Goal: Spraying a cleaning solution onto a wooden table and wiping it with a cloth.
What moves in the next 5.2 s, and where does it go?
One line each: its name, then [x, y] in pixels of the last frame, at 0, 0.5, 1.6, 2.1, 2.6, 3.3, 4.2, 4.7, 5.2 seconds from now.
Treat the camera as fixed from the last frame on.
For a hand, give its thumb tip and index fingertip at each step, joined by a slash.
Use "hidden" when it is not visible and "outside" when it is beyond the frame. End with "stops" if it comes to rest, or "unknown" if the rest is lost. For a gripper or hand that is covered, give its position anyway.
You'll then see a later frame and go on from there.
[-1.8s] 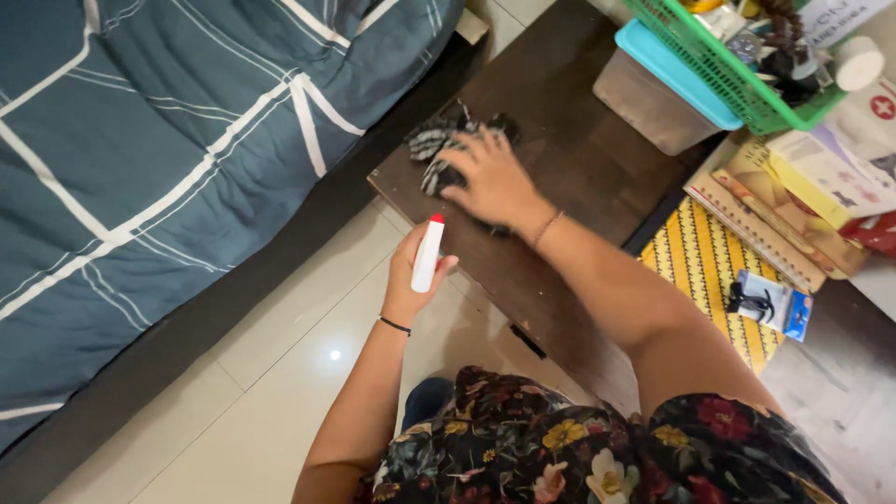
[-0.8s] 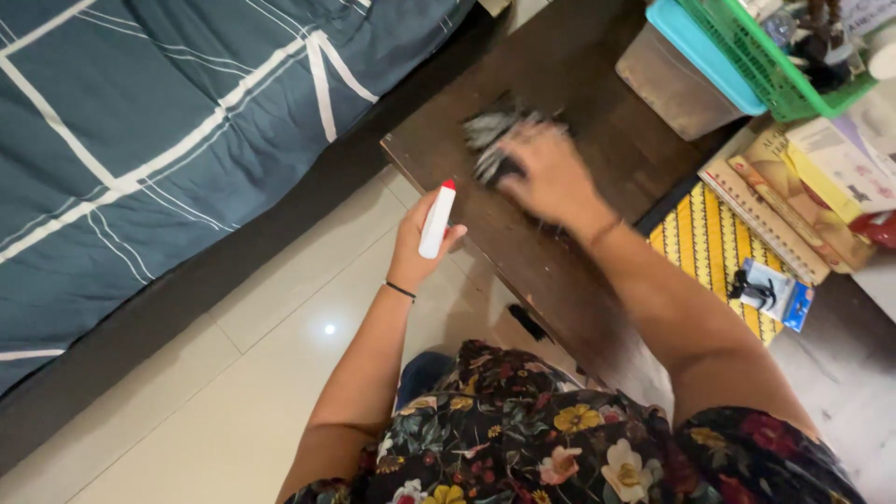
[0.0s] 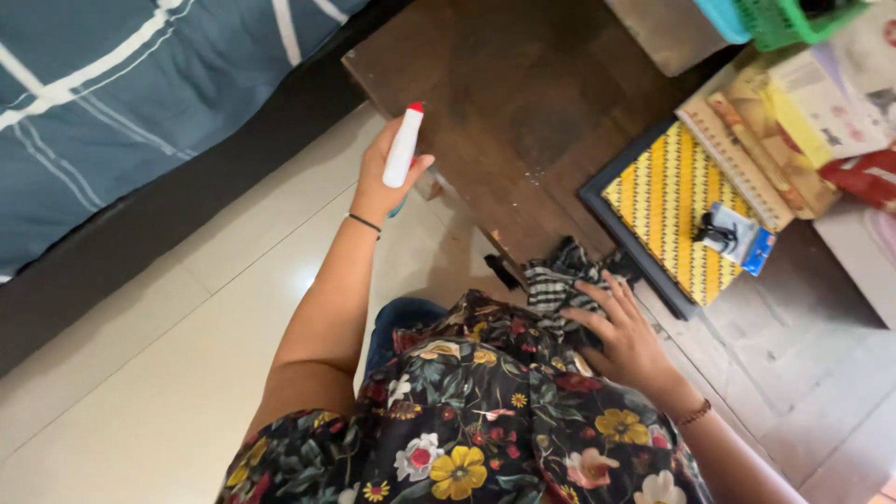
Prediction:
clear spray bottle with white and red trigger head: [400, 160] [335, 198] [470, 260] [455, 252] stops
black and grey striped cloth: [574, 287] [379, 60] [724, 408] [752, 300] [766, 368] [713, 401] [697, 373] [759, 377] [777, 400]
left hand: [430, 157]/[411, 114] [368, 190]/[341, 156] [481, 263]/[514, 231] [487, 236]/[507, 215] [491, 234]/[511, 213] stops
right hand: [579, 343]/[564, 308] [390, 120]/[363, 76] [684, 402]/[730, 381] [722, 295]/[767, 281] [739, 361]/[783, 359] [681, 395]/[726, 382] [657, 378]/[702, 358] [720, 365]/[768, 358] [745, 377]/[791, 374]

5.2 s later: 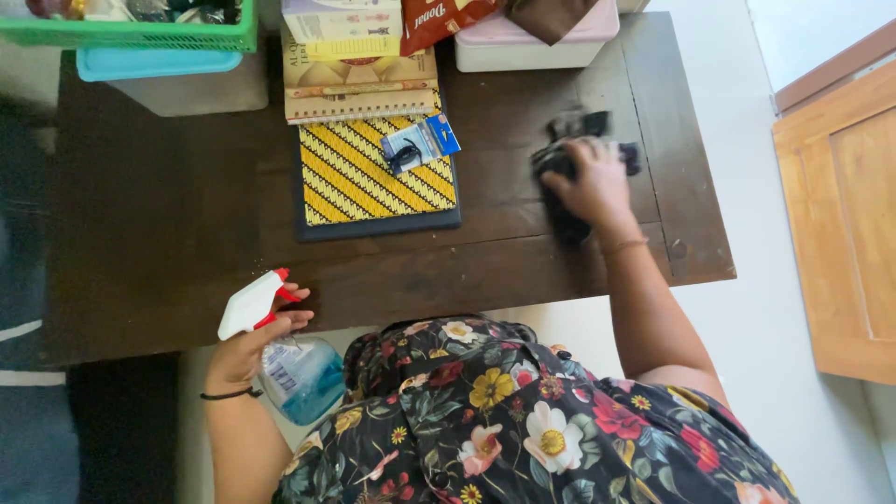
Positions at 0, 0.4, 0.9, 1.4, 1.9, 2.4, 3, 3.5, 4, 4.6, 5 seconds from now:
clear spray bottle with white and red trigger head: [286, 353] [287, 356] [279, 355] [278, 352] [277, 352] [280, 361] [253, 415] [276, 356] [267, 368] [293, 367] [291, 363]
black and grey striped cloth: [578, 168] [604, 154] [599, 127] [639, 115] [571, 139] [638, 74] [626, 81] [640, 66] [623, 151] [340, 321] [528, 274]
left hand: [287, 321]/[287, 280] [288, 325]/[286, 280] [287, 324]/[287, 288] [287, 324]/[285, 286] [286, 326]/[287, 289] [282, 316]/[278, 284] [247, 347]/[250, 333] [267, 300]/[271, 282] [266, 331]/[267, 282] [298, 332]/[293, 289] [296, 328]/[295, 280]
right hand: [548, 179]/[566, 144] [569, 159]/[602, 127] [563, 132]/[591, 99] [607, 110]/[636, 85] [551, 149]/[568, 111] [612, 73]/[639, 43] [608, 94]/[624, 50] [626, 71]/[640, 34] [599, 166]/[624, 120] [332, 363]/[320, 310] [513, 295]/[530, 257]

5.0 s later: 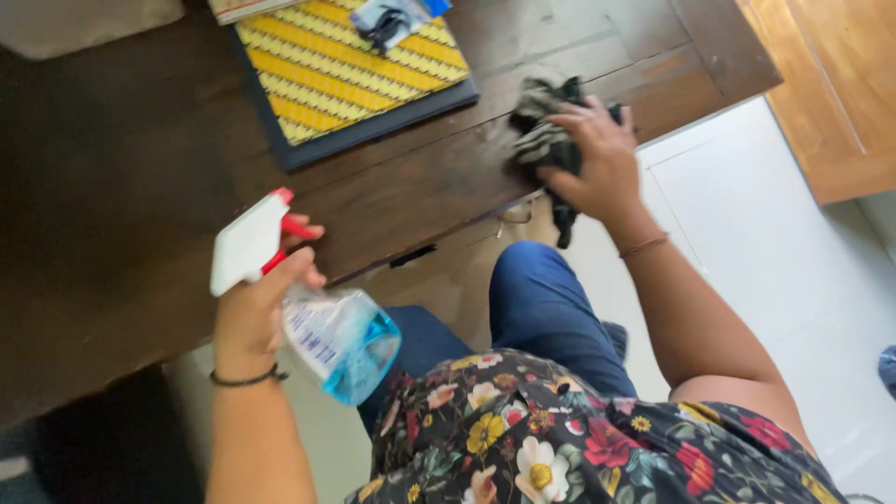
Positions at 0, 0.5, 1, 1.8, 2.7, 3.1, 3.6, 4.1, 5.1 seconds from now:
clear spray bottle with white and red trigger head: [311, 311] [295, 301] [283, 317] [478, 217] [199, 180] [184, 154] [182, 184] stops
black and grey striped cloth: [557, 144] [563, 134] outside outside outside outside [535, 114] [617, 27] outside
left hand: [309, 257]/[290, 201] [295, 246]/[283, 197] [256, 249]/[256, 218] [537, 145]/[518, 129] [178, 95]/[97, 74] [152, 84]/[61, 77] [442, 204]/[426, 178] [442, 215]/[422, 189] [430, 172]/[412, 157]
right hand: [544, 174]/[556, 122] [550, 156]/[557, 108] outside outside outside outside [533, 134]/[530, 75] [578, 47]/[598, 2] outside

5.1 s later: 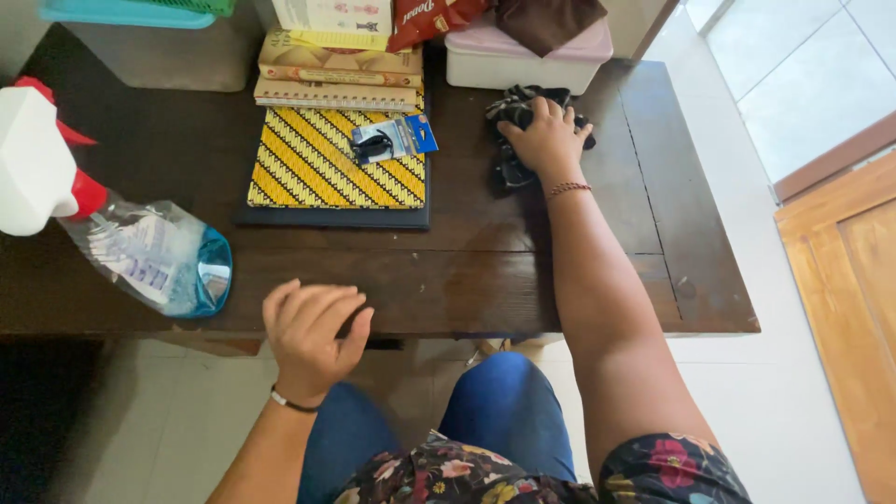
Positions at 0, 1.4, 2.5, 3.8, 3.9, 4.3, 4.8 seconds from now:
black and grey striped cloth: [529, 133] [517, 182] [498, 226] [552, 277] [652, 245] [613, 250] [505, 217]
left hand: [375, 302]/[363, 284] [450, 161]/[451, 135] [449, 155]/[448, 138] [483, 197]/[490, 161] [500, 236]/[516, 197] [497, 266]/[519, 217] [475, 205]/[453, 203]
right hand: [499, 128]/[535, 99] [505, 191]/[526, 145] [489, 242]/[499, 189] [551, 314]/[547, 258] [623, 268]/[637, 225] [599, 279]/[603, 226] [497, 223]/[501, 170]

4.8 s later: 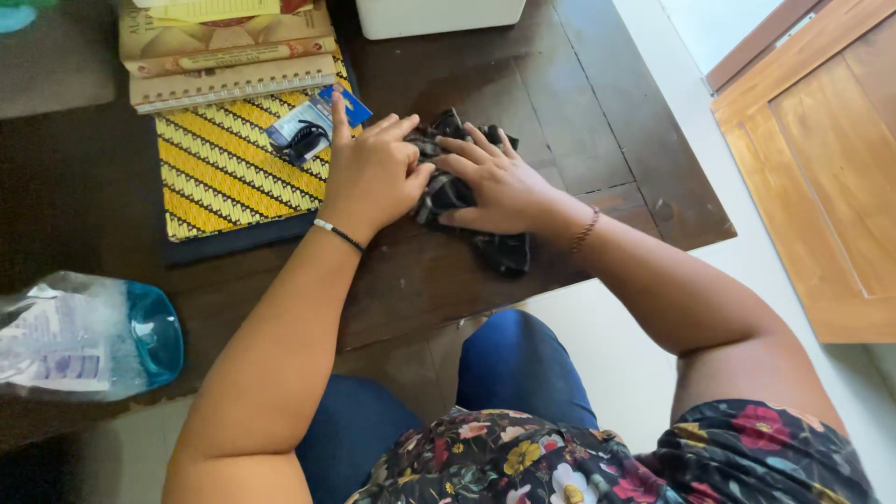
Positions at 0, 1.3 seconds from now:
black and grey striped cloth: [469, 185] [606, 200]
left hand: [436, 181]/[411, 182] [410, 149]/[402, 128]
right hand: [462, 194]/[455, 134] [587, 228]/[596, 180]

